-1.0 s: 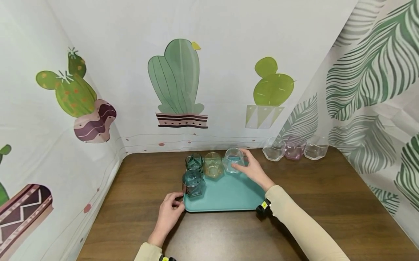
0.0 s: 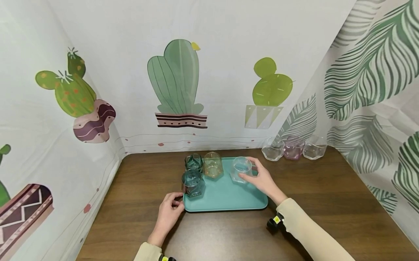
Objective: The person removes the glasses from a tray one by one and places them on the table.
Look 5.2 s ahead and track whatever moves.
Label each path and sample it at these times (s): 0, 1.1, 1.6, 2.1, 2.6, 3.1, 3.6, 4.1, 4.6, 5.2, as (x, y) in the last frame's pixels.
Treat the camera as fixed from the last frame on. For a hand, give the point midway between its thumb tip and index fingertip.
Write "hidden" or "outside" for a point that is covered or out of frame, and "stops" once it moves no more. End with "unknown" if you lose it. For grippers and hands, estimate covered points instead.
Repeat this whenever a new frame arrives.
clear iridescent glass: (241, 170) (265, 171) (283, 169) (302, 167) (319, 165) (327, 165) stops
right hand: (244, 167) (270, 169) (289, 168) (309, 166) (326, 164) (334, 163) (334, 161) (336, 164) (338, 174) (326, 179)

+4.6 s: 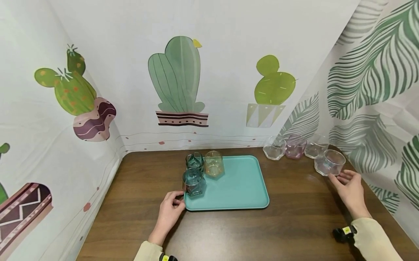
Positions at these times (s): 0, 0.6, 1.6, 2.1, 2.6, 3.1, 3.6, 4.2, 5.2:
right hand: (340, 174) (328, 178) (291, 176) (272, 175) (254, 173) (238, 171) (225, 167) (218, 162) (220, 164)

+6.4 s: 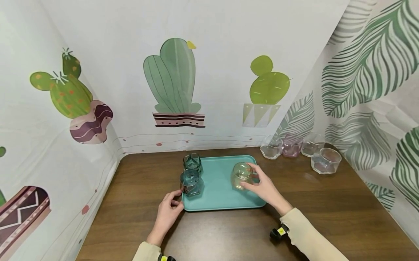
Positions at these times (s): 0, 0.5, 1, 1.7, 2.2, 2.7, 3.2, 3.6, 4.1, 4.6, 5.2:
amber glass: (242, 175) (253, 175) (269, 171) (293, 166) (299, 164) stops
right hand: (244, 174) (257, 173) (274, 168) (299, 163) (306, 162) (308, 162) (310, 163) (311, 162) (313, 163) (307, 160) (276, 164)

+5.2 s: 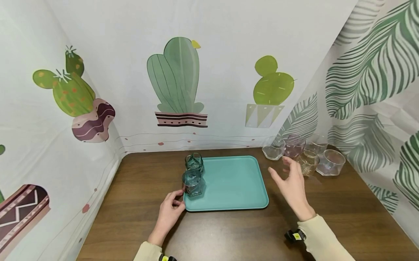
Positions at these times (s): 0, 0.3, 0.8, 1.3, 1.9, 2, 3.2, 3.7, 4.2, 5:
smoky blue faceted glass: (194, 183) (194, 183) (194, 183) (194, 183) (194, 182) (194, 182) (204, 185) (221, 183) (236, 178) (261, 170)
right hand: (279, 165) (258, 169) (232, 174) (212, 178) (195, 180) (194, 180) (204, 182) (221, 180) (237, 176) (264, 167)

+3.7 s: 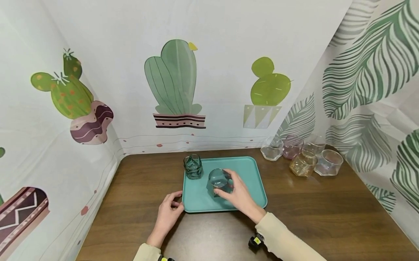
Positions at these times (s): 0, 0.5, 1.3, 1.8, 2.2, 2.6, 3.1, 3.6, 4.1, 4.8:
smoky blue faceted glass: (219, 183) (234, 179) (259, 171) (276, 165) (280, 166) stops
right hand: (219, 180) (236, 176) (263, 168) (281, 163) (284, 163) (285, 163) (287, 164) (288, 164) (289, 163) (266, 162)

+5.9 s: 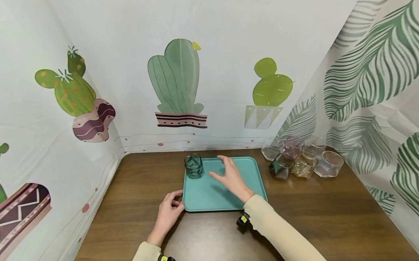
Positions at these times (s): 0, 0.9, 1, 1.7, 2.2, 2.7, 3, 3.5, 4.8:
dark green twisted glass: (194, 166) (194, 165) (194, 165) (194, 165) (203, 170) (221, 179) (235, 182) (263, 185) (293, 189)
right hand: (214, 165) (197, 163) (196, 163) (194, 163) (203, 169) (221, 178) (235, 181) (263, 183) (296, 187)

